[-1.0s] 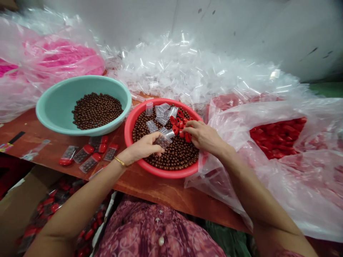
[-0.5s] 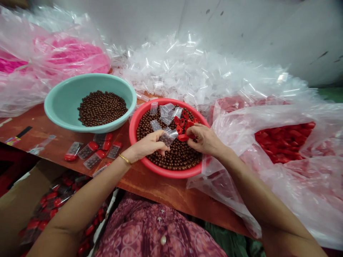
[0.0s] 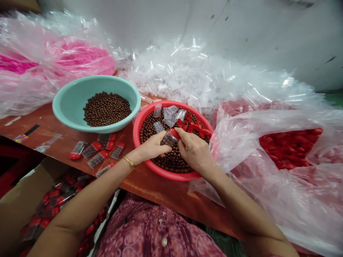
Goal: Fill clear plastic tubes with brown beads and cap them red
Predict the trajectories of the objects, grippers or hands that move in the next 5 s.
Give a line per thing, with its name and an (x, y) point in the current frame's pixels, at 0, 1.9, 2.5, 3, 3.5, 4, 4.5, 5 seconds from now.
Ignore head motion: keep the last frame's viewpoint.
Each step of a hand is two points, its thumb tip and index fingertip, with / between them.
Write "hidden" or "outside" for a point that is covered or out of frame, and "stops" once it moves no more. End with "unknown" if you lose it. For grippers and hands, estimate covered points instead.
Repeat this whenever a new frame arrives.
clear plastic tube: hidden (168, 133) (168, 130) (183, 145) (181, 141) (174, 146) (175, 155) (151, 157)
red cap: hidden hidden (196, 128) (201, 126) (198, 127) (180, 141) (183, 154) (158, 155)
left hand: (170, 149)/(170, 143) (86, 173)/(86, 164) (162, 134)/(159, 134) (181, 149)/(179, 148) (184, 149)/(187, 143) (178, 151)/(176, 152) (174, 162)/(174, 158) (155, 157)/(151, 158)
right hand: (180, 139)/(173, 129) (187, 137)/(185, 137) (195, 130)/(192, 130) (199, 130)/(196, 129) (203, 130)/(192, 125) (184, 148)/(175, 136) (192, 127)/(169, 128) (176, 129)/(174, 132)

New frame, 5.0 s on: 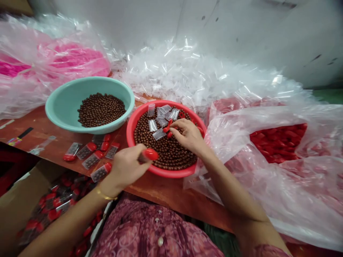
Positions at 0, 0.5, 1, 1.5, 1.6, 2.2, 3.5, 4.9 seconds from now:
clear plastic tube: (159, 134) (159, 134) (162, 134) (164, 134) (164, 134) hidden (168, 142) (162, 134)
red cap: hidden hidden hidden (184, 122) (184, 122) (185, 121) (182, 138) (181, 140)
left hand: (147, 156)/(144, 157) (129, 133)/(129, 130) (166, 133)/(167, 129) (164, 131)/(163, 124) (166, 133)/(157, 130) (168, 145)/(168, 147) (173, 146)/(171, 144) (167, 141)/(168, 135)
right hand: (168, 128)/(167, 131) (177, 130)/(175, 128) (177, 133)/(175, 131) (184, 124)/(183, 123) (183, 125)/(183, 123) (184, 125)/(184, 123) (172, 143)/(170, 138) (177, 141)/(178, 144)

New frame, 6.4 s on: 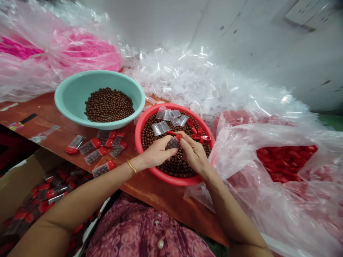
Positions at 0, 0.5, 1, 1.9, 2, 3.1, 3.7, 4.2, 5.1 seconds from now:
clear plastic tube: (173, 144) (173, 147) (177, 156) (171, 158) (155, 155) hidden hidden hidden hidden
red cap: (179, 138) (178, 142) (183, 155) (177, 157) (162, 152) hidden hidden hidden hidden
clear plastic tube: (158, 129) (158, 129) (158, 129) (158, 129) (158, 129) (158, 129) hidden hidden (176, 147)
red cap: hidden hidden hidden hidden hidden (175, 133) (193, 133) (193, 133) (190, 142)
left hand: (177, 150)/(177, 148) (177, 155)/(177, 147) (180, 164)/(175, 160) (171, 160)/(166, 157) (160, 154)/(154, 154) (108, 158)/(111, 155) (161, 134)/(159, 135) (178, 148)/(180, 149) (179, 156)/(179, 150)
right hand: (179, 139)/(171, 134) (180, 142)/(169, 139) (184, 149)/(175, 155) (196, 129)/(167, 129) (196, 131)/(171, 133) (178, 137)/(180, 139) (189, 138)/(190, 140) (190, 137)/(191, 138) (183, 148)/(179, 144)

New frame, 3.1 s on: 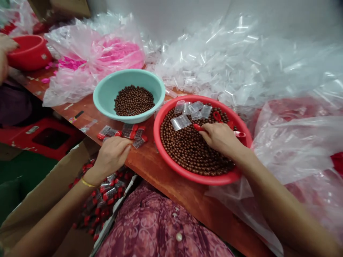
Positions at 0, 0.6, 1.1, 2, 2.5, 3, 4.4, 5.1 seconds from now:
clear plastic tube: (177, 124) hidden hidden (196, 141) (194, 136) (195, 137) (189, 139) (190, 141)
red cap: (197, 127) (219, 128) (219, 127) (213, 136) (214, 128) (219, 126) (196, 135) (198, 138)
left hand: (130, 147)/(133, 144) (180, 128)/(178, 129) (200, 143)/(203, 145) (199, 152)/(200, 145) (199, 147)/(199, 140) (196, 146)/(196, 142) (193, 149)/(192, 145) (192, 148)/(190, 145)
right hand: (200, 132)/(203, 134) (214, 133)/(215, 135) (216, 131)/(217, 133) (204, 143)/(200, 138) (210, 132)/(209, 134) (207, 128)/(200, 124) (200, 141)/(201, 137) (202, 139)/(200, 137)

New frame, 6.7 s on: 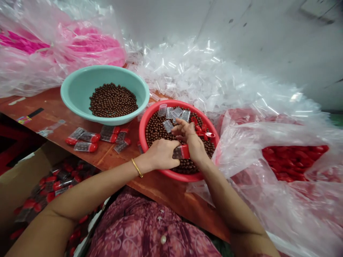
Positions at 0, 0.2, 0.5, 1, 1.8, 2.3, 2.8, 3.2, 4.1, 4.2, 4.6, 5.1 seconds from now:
clear plastic tube: (178, 153) (176, 153) (148, 145) hidden hidden hidden hidden hidden hidden hidden hidden hidden
red cap: (185, 151) (182, 152) (155, 142) hidden hidden hidden hidden hidden hidden hidden hidden hidden
clear plastic tube: (168, 126) (168, 126) (168, 126) (168, 126) (178, 132) (187, 137) (180, 143) (180, 144) (177, 143) (176, 143) (176, 146) (178, 145)
red cap: hidden hidden hidden (198, 130) (207, 128) (196, 134) (189, 136) (190, 136) (183, 140) (181, 139) (181, 144) (184, 143)
left hand: (176, 158)/(175, 155) (175, 158)/(174, 153) (148, 145)/(146, 145) (162, 128)/(163, 129) (179, 144)/(179, 145) (191, 144)/(192, 140) (183, 150)/(182, 147) (184, 150)/(181, 147) (184, 151)/(186, 144) (181, 151)/(184, 145) (177, 153)/(177, 152) (177, 149)/(176, 149)
right hand: (191, 123)/(173, 122) (182, 126)/(170, 120) (194, 126)/(185, 127) (197, 131)/(198, 129) (210, 132)/(209, 129) (197, 139)/(195, 132) (192, 139)/(184, 135) (193, 138)/(184, 141) (184, 139)/(173, 135) (183, 140)/(172, 136) (182, 147)/(176, 143) (176, 147)/(179, 134)

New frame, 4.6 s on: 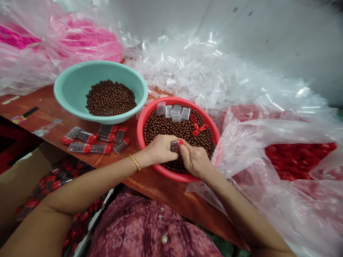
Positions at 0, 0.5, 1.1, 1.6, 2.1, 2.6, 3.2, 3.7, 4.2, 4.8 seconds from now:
clear plastic tube: (175, 146) (177, 145) (176, 145) (178, 154) (117, 139) hidden hidden hidden hidden hidden
red cap: (181, 143) (184, 143) (181, 142) (184, 153) (122, 135) hidden hidden hidden hidden hidden
clear plastic tube: (161, 109) (161, 109) (161, 109) (161, 109) (161, 109) (161, 121) (160, 137) (167, 138) (187, 133) (181, 135)
red cap: hidden hidden hidden hidden hidden (196, 129) (200, 127) (201, 126) (214, 123) (199, 135)
left hand: (176, 153)/(176, 153) (176, 149)/(176, 149) (176, 152)/(173, 151) (176, 158)/(175, 154) (126, 140)/(119, 142) (164, 111)/(165, 111) (157, 132)/(158, 133) (169, 141)/(162, 140) (185, 139)/(186, 137) (187, 143)/(186, 135)
right hand: (181, 147)/(175, 143) (175, 147)/(179, 133) (211, 118)/(184, 126) (188, 119)/(172, 112) (198, 134)/(195, 126) (199, 132)/(195, 130) (200, 129)/(197, 131) (199, 129)/(198, 133) (209, 126)/(206, 125) (195, 136)/(195, 134)

